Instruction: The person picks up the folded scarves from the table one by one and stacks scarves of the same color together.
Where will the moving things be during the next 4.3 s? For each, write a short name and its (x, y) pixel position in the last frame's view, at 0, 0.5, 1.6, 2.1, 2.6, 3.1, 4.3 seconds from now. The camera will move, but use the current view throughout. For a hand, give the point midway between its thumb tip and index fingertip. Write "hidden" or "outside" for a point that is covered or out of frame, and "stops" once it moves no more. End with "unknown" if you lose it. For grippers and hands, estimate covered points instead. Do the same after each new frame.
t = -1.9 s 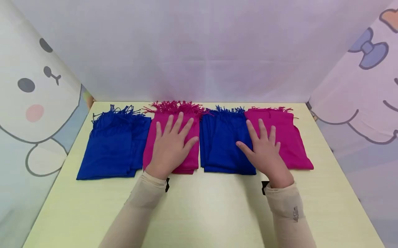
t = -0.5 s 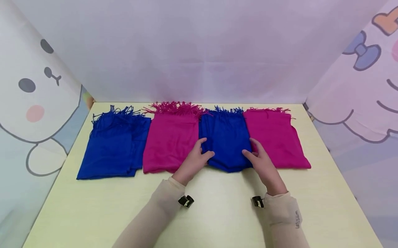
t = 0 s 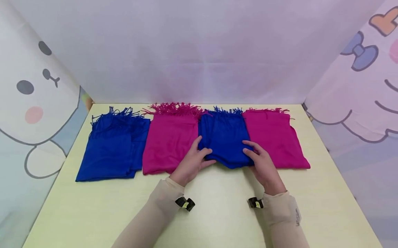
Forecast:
folded blue fringed scarf: (225, 140) (226, 139) (226, 143) (226, 147) (226, 149) (226, 155) (226, 155)
left hand: (206, 143) (215, 146) (217, 152) (218, 160) (219, 163) (201, 144) (162, 132)
right hand: (245, 145) (247, 144) (246, 151) (248, 157) (249, 159) (267, 157) (204, 153)

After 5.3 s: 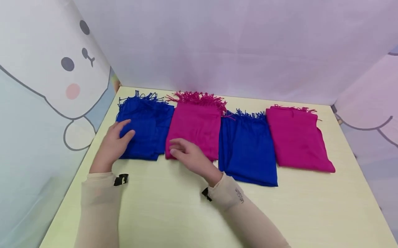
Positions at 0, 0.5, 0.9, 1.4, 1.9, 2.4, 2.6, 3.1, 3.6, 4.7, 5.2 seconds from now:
folded blue fringed scarf: (143, 128) (143, 128) (145, 130) (145, 129) (145, 127) (145, 125) (146, 126) (146, 130) (146, 129) (146, 121) (164, 115)
left hand: (128, 124) (105, 135) (110, 138) (116, 134) (119, 132) (118, 132) (120, 137) (118, 141) (114, 139) (114, 129) (130, 122)
right hand: (167, 147) (158, 151) (158, 146) (158, 138) (152, 137) (150, 132) (151, 134) (152, 138) (153, 134) (161, 120) (180, 112)

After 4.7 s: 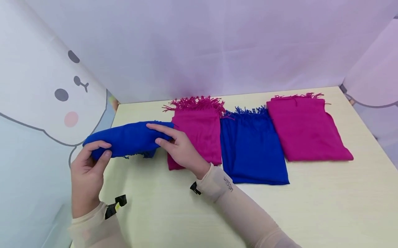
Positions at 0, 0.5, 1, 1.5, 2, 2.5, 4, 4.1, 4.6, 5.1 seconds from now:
folded blue fringed scarf: (131, 138) (145, 131) (167, 127) (192, 126) (219, 122) (247, 121) (255, 125) (255, 125) (257, 131) (256, 138)
left hand: (106, 149) (118, 140) (140, 134) (168, 128) (191, 123) (217, 121) (237, 126) (237, 128) (241, 144) (242, 158)
right hand: (150, 133) (166, 124) (189, 120) (216, 119) (240, 114) (269, 114) (282, 118) (282, 120) (280, 132) (276, 143)

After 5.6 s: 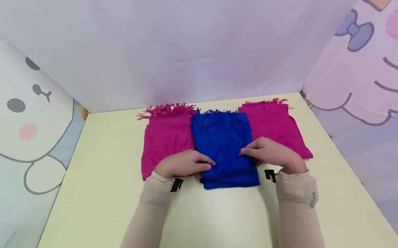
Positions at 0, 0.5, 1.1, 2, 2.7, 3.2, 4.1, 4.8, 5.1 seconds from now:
left hand: (213, 169) (212, 172) (212, 173) (160, 143) (150, 149) (150, 153) (153, 158) (147, 157) (146, 158)
right hand: (242, 156) (241, 160) (242, 159) (216, 145) (182, 157) (179, 152) (174, 152) (176, 147) (178, 147)

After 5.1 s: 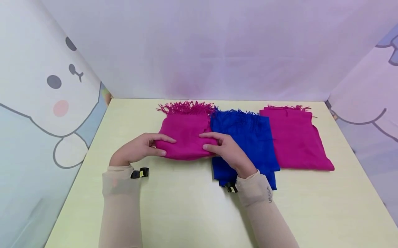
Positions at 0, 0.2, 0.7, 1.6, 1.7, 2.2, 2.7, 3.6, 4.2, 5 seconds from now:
folded magenta fringed scarf: (186, 134) (185, 137) (182, 140) (184, 152) stops
left hand: (169, 149) (168, 152) (165, 157) (169, 144) (178, 142) (223, 139) (279, 154) (288, 167) (295, 161) (292, 156)
right hand: (201, 142) (200, 144) (197, 153) (202, 147) (203, 146) (234, 143) (286, 136) (325, 153) (329, 156) (330, 150)

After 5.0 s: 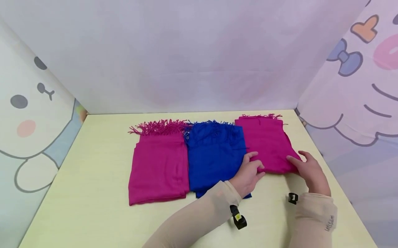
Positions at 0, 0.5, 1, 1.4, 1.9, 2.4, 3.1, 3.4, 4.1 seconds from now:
folded magenta fringed scarf: (267, 145) (267, 144) (271, 146) (271, 147) (277, 148) (282, 145) (290, 144) (290, 143) (276, 139)
left hand: (263, 161) (268, 162) (270, 163) (270, 163) (272, 161) (271, 151) (273, 145) (272, 144) (259, 141)
right hand: (298, 154) (287, 153) (293, 156) (293, 157) (299, 155) (305, 151) (313, 148) (314, 148) (306, 148)

